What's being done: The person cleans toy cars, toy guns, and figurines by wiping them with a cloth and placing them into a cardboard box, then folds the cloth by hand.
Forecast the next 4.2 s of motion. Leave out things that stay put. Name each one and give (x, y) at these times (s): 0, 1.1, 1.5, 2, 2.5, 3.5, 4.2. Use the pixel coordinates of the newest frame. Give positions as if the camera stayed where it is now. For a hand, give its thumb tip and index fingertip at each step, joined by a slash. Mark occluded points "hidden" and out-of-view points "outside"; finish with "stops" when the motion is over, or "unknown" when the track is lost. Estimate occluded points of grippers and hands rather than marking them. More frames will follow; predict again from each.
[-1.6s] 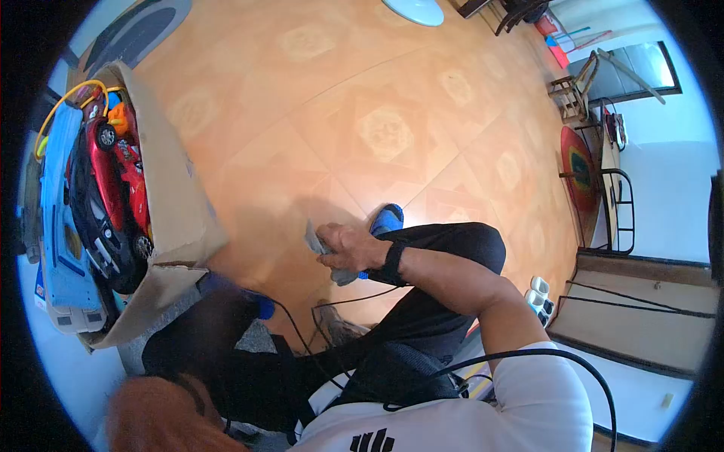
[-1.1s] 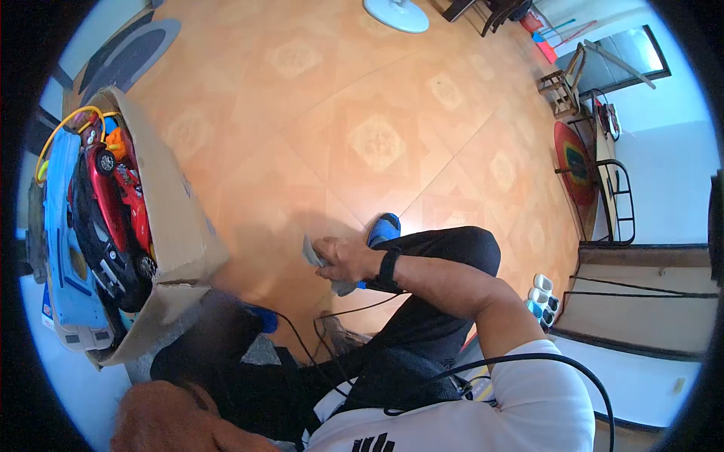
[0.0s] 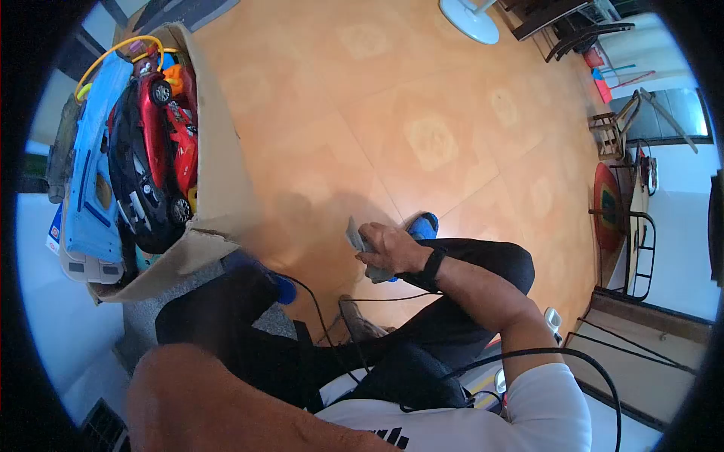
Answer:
gray cloth: (363, 246) (360, 243) (358, 242) (389, 278) (358, 272) (364, 287) (364, 280)
left hand: outside (424, 422)/(395, 397) (412, 340)/(402, 333) (393, 310)/(397, 228) (351, 287)/(354, 219) (363, 309)/(360, 258) (364, 294)/(361, 261)
right hand: (361, 258)/(367, 237) (363, 261)/(365, 238) (363, 261)/(362, 239) (380, 246)/(359, 231) (355, 276)/(340, 256) (354, 293)/(348, 288) (360, 289)/(351, 276)

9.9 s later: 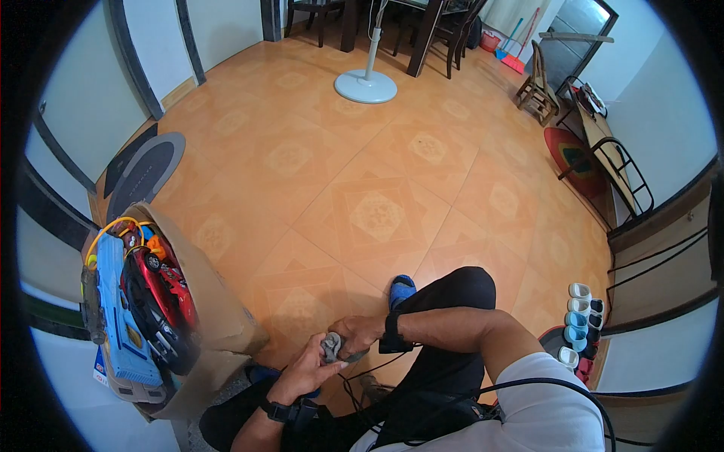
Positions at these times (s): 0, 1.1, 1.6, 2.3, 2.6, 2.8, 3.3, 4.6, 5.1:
gray cloth: (333, 347) (333, 346) (334, 347) (334, 346) (335, 346) (335, 346) (334, 346) (311, 313) (308, 297)
left hand: (343, 366)/(326, 339) (343, 366)/(325, 339) (343, 366)/(326, 339) (344, 366)/(326, 338) (343, 366)/(326, 339) (343, 366)/(326, 338) (346, 366)/(331, 337) (330, 341)/(315, 315) (307, 319)/(312, 311)
right hand: (343, 361)/(334, 348) (345, 359)/(336, 344) (345, 359)/(338, 344) (344, 354)/(338, 339) (344, 354)/(339, 341) (345, 357)/(339, 341) (346, 358)/(339, 342) (310, 324)/(293, 305) (319, 269)/(322, 260)

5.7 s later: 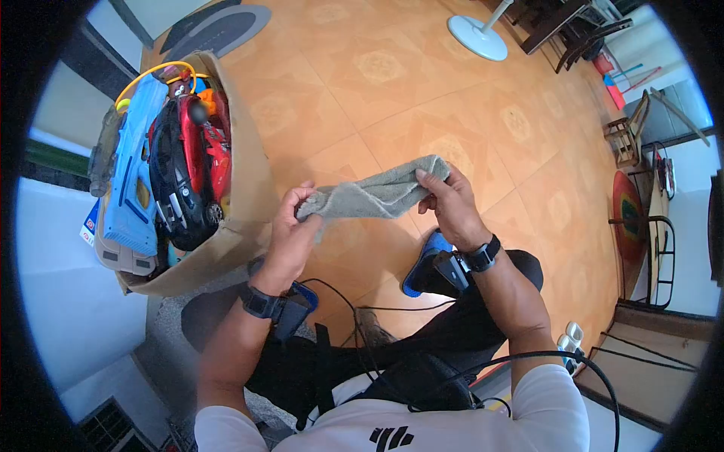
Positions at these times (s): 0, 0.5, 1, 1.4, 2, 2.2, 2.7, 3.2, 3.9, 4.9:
gray cloth: (373, 195) (388, 206) (402, 207) (409, 209) (401, 198) (400, 186) (377, 185) (374, 172) (368, 160) (382, 204)
left hand: (321, 211)/(318, 192) (364, 227)/(363, 219) (386, 230)/(379, 209) (364, 198)/(363, 207) (348, 212)/(342, 205) (339, 197)/(334, 197) (319, 174)/(323, 170) (300, 174)/(299, 159) (292, 159)/(294, 146) (383, 185)/(389, 179)
right hand: (422, 172)/(420, 172) (452, 147)/(433, 160) (401, 176)/(384, 193) (446, 151)/(433, 164) (458, 161)/(456, 177) (464, 159)/(459, 174) (460, 155)/(453, 169) (466, 154)/(459, 166) (460, 158)/(454, 152) (390, 202)/(380, 190)

